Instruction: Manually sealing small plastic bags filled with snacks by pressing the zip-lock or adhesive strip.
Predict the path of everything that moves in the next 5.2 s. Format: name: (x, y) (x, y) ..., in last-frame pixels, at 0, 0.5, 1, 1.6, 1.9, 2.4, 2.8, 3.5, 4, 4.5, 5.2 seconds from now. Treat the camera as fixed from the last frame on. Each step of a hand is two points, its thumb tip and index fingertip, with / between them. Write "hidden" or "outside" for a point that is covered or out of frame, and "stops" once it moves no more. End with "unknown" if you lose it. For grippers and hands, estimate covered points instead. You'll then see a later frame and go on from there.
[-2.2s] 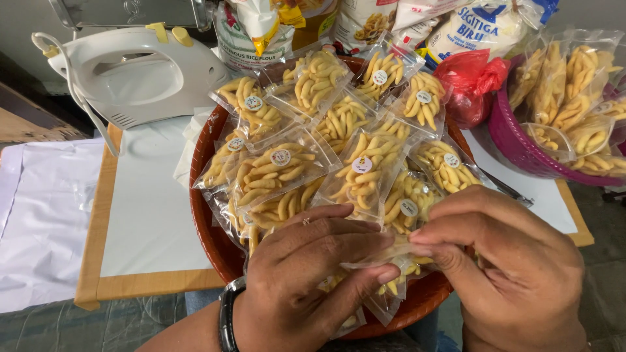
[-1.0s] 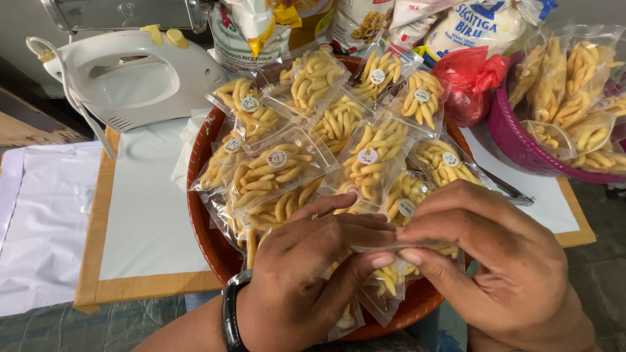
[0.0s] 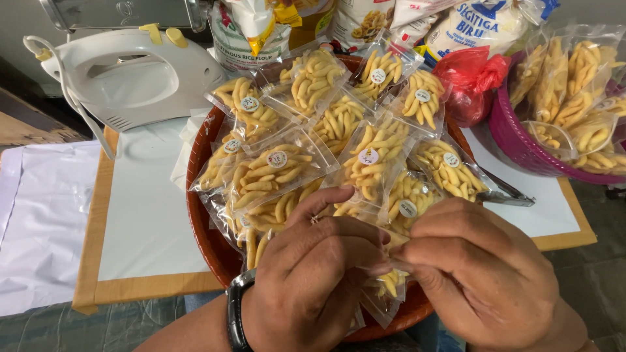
clear bag of yellow snack sticks: (391, 256) (392, 255) (391, 262) (397, 265) (400, 255) (399, 263) (401, 265) (480, 68) (382, 85) (382, 95) (382, 95)
left hand: (363, 252)/(380, 269) (398, 280)/(383, 276) (392, 296)/(386, 284) (380, 295)/(367, 286) (391, 315)/(376, 260) (369, 286)/(369, 243) (384, 305)/(372, 243) (289, 208)/(241, 148) (283, 203)/(236, 146) (294, 198)/(268, 149) (289, 198)/(267, 152)
right hand: (410, 260)/(405, 251) (409, 288)/(400, 262) (408, 277)/(403, 252) (423, 280)/(420, 259) (418, 266)/(429, 251) (378, 297)/(394, 199) (375, 290)/(371, 206) (456, 118)/(486, 60) (397, 113)/(396, 64) (496, 106)/(495, 73) (572, 130)/(555, 123)

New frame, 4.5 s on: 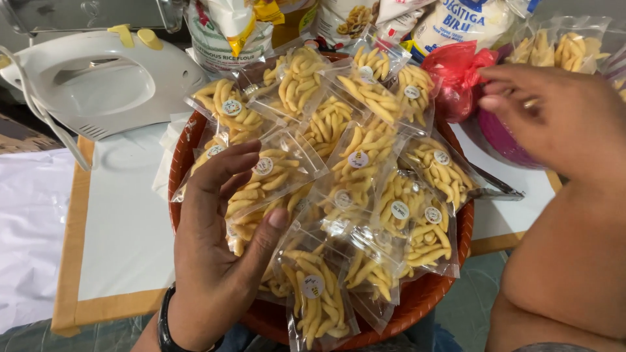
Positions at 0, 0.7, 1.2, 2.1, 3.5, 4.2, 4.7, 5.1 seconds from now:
clear bag of yellow snack sticks: hidden (536, 125) (508, 144) (345, 261) (365, 274) (391, 275) (364, 283) (348, 292)
left hand: (279, 210)/(249, 159) (273, 211)/(248, 163) (325, 233)/(305, 181) (366, 264)/(357, 232) (349, 269)/(365, 264) (378, 307)/(378, 298) (352, 333)/(365, 315) (311, 340)/(345, 328)
right hand: (484, 103)/(483, 69) (558, 123)/(542, 116) unknown

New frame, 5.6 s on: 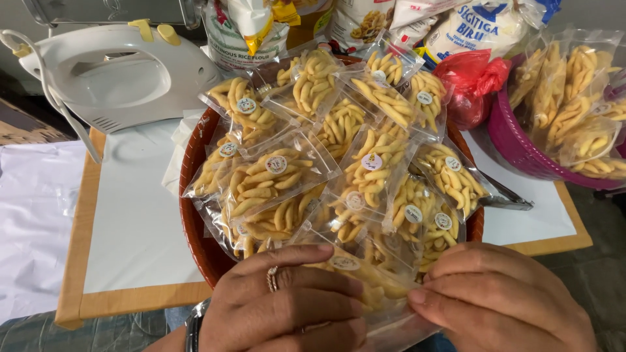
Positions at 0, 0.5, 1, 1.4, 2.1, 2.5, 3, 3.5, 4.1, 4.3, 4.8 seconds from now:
clear bag of yellow snack sticks: (372, 288) (344, 308) (315, 152) (328, 137) (306, 120) stops
clear bag of yellow snack sticks: (591, 143) (591, 143) (591, 143) (591, 143) (591, 143) (558, 155) (506, 174) (440, 199) (411, 209) (408, 207) (400, 223)
left hand: (333, 349)/(365, 334) (319, 309)/(345, 278) (298, 165)/(313, 124) (315, 152)/(339, 112) (324, 184)/(331, 129) (300, 164)/(316, 128) (290, 176)/(309, 145) (391, 250)/(369, 135) (411, 248)/(400, 172) (411, 248)/(401, 160) (407, 250)/(402, 188)
right hand: (398, 308)/(409, 294) (409, 337)/(403, 300) (483, 236)/(515, 213) (476, 204)/(494, 173) unknown

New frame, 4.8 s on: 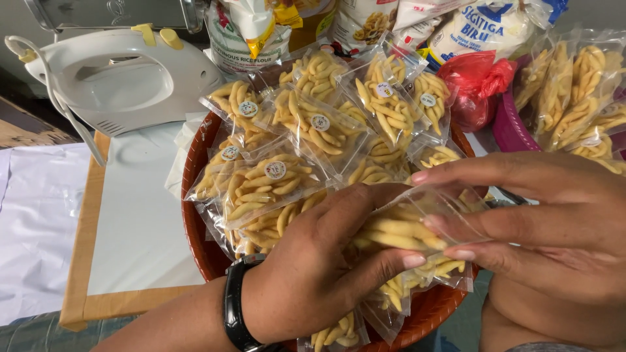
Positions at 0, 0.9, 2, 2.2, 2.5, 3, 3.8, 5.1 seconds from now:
clear bag of yellow snack sticks: (406, 227) (396, 249) (403, 264) (405, 270) (413, 276) (407, 278) (412, 279) (412, 302)
left hand: (413, 257)/(409, 193) (405, 272)/(396, 228) (418, 292)/(408, 239) (405, 297)/(401, 248) (389, 295)/(408, 261) (401, 299)/(413, 260) (397, 297)/(404, 270) (402, 348)/(409, 337)
right hand: (470, 250)/(427, 223) (449, 246)/(455, 229) (454, 245)/(438, 239) (446, 249)/(438, 243) (452, 253)/(446, 250) (436, 266)/(428, 256) (426, 287)/(419, 251) (443, 343)/(428, 311)

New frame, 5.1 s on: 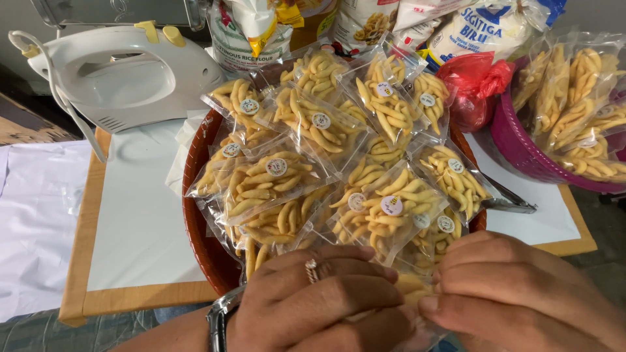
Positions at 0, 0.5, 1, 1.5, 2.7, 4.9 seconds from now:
clear bag of yellow snack sticks: (411, 298) (399, 305) (429, 264) (423, 246) (414, 157) hidden
clear bag of yellow snack sticks: (529, 80) (529, 80) (529, 80) (529, 80) (529, 80) (466, 128)
left hand: (402, 335)/(409, 326) (389, 345)/(378, 326) (381, 282)/(388, 226) (370, 270)/(387, 216) (320, 182)/(322, 126) (383, 194)/(366, 117)
right hand: (441, 335)/(427, 303) (434, 304)/(414, 287) (505, 259)/(540, 231) (470, 255)/(432, 204) (455, 165)/(448, 145) (561, 128)/(574, 122)

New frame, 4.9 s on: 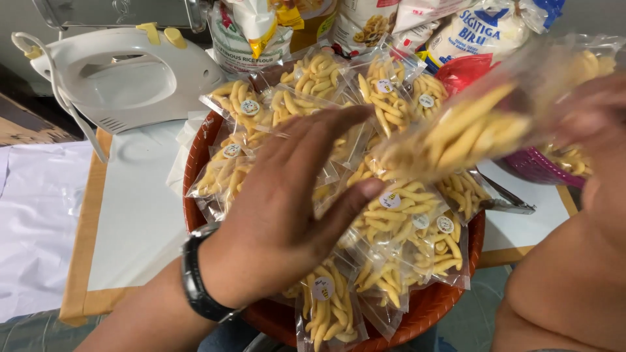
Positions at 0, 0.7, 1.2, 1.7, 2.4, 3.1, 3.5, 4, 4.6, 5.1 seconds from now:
clear bag of yellow snack sticks: (465, 127) (382, 228) (395, 247) (407, 254) (404, 289) (351, 310) (357, 316) (356, 311) (373, 148) (354, 168)
left hand: (383, 193)/(366, 117) (389, 222)/(384, 204) (385, 230)/(380, 224) (392, 243)/(395, 244) (394, 297)/(394, 303) outside/(390, 348) outside (351, 348)/(366, 347) (274, 175)/(285, 136) (293, 188)/(291, 151)
right hand: (558, 128)/(571, 122) (417, 195)/(418, 189) (432, 205)/(432, 202) (432, 220)/(427, 220) (411, 297)/(415, 293) outside/(417, 322) (420, 343)/(429, 310) (430, 346)/(402, 310) (372, 184)/(381, 178) (361, 259)/(369, 214)

